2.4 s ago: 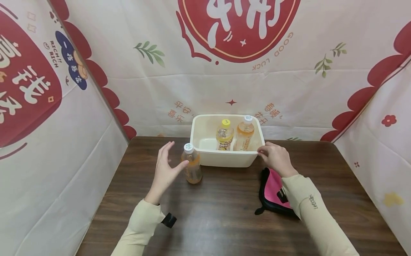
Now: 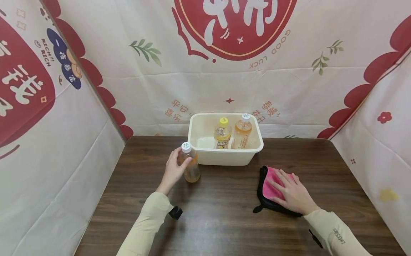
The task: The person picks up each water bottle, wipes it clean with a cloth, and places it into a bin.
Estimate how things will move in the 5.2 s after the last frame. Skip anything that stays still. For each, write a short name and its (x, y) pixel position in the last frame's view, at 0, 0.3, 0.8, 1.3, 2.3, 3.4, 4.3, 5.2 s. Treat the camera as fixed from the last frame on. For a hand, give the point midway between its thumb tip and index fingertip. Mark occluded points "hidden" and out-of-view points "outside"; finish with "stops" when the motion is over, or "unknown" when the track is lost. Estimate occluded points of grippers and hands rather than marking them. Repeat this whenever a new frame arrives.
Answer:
pink cloth with black edging: (277, 191) (278, 190) (278, 189) (279, 183) (260, 165) (196, 161) (205, 180) (197, 163)
right hand: (275, 190) (274, 192) (274, 190) (280, 184) (267, 168) (203, 164) (209, 182) (203, 167)

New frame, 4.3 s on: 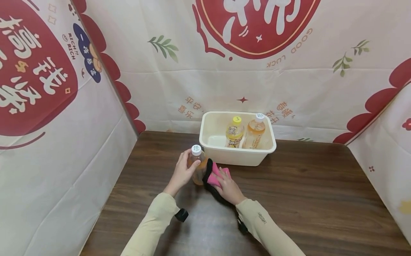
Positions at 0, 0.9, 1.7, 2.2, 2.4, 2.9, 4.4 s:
pink cloth with black edging: (216, 178) (211, 161) (216, 175) (209, 155) (211, 158) (216, 181) (214, 173)
right hand: (219, 180) (215, 165) (218, 177) (214, 159) (215, 162) (218, 182) (216, 173)

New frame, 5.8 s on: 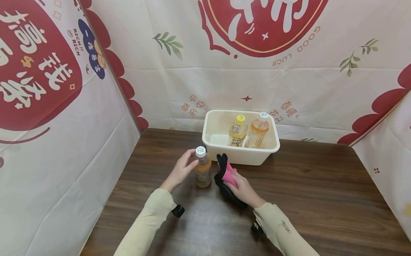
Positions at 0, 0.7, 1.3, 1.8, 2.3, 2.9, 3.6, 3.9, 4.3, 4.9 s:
pink cloth with black edging: (226, 176) (214, 160) (218, 181) (217, 172) (211, 157) (218, 181) (216, 166) (211, 156) (217, 172) (217, 181)
right hand: (229, 177) (217, 161) (219, 183) (220, 173) (214, 158) (219, 182) (220, 168) (214, 158) (218, 173) (220, 182)

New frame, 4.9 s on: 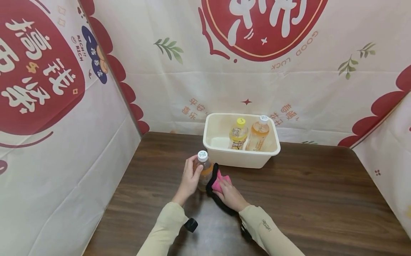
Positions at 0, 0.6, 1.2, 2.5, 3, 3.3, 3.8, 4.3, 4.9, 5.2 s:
pink cloth with black edging: (218, 184) (212, 160) (218, 185) (216, 162) (215, 168) (217, 182) (218, 186) (214, 163) (217, 177) (218, 185)
right hand: (220, 184) (215, 161) (220, 186) (219, 164) (217, 169) (219, 185) (221, 190) (217, 166) (218, 179) (219, 187)

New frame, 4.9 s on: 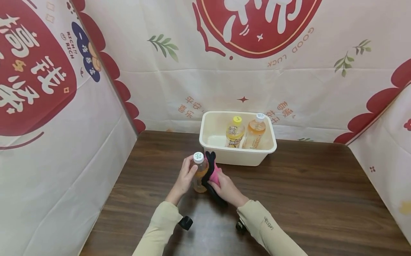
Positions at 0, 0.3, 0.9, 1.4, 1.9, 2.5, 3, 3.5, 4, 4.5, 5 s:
pink cloth with black edging: (213, 176) (215, 184) (214, 176) (210, 165) (214, 185) (213, 174) (208, 164) (212, 186) (214, 186) (217, 169) (210, 166)
right hand: (215, 177) (216, 185) (216, 177) (212, 165) (215, 187) (215, 175) (212, 165) (214, 187) (217, 184) (219, 170) (214, 166)

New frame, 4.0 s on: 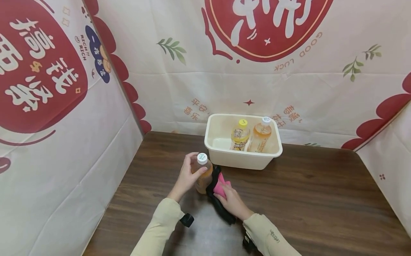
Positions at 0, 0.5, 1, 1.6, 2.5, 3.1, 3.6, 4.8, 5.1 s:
pink cloth with black edging: (218, 188) (222, 171) (215, 168) (218, 187) (215, 167) (220, 188) (219, 177) (221, 187) (220, 177)
right hand: (221, 187) (224, 173) (219, 168) (220, 188) (219, 167) (222, 188) (221, 178) (221, 188) (222, 179)

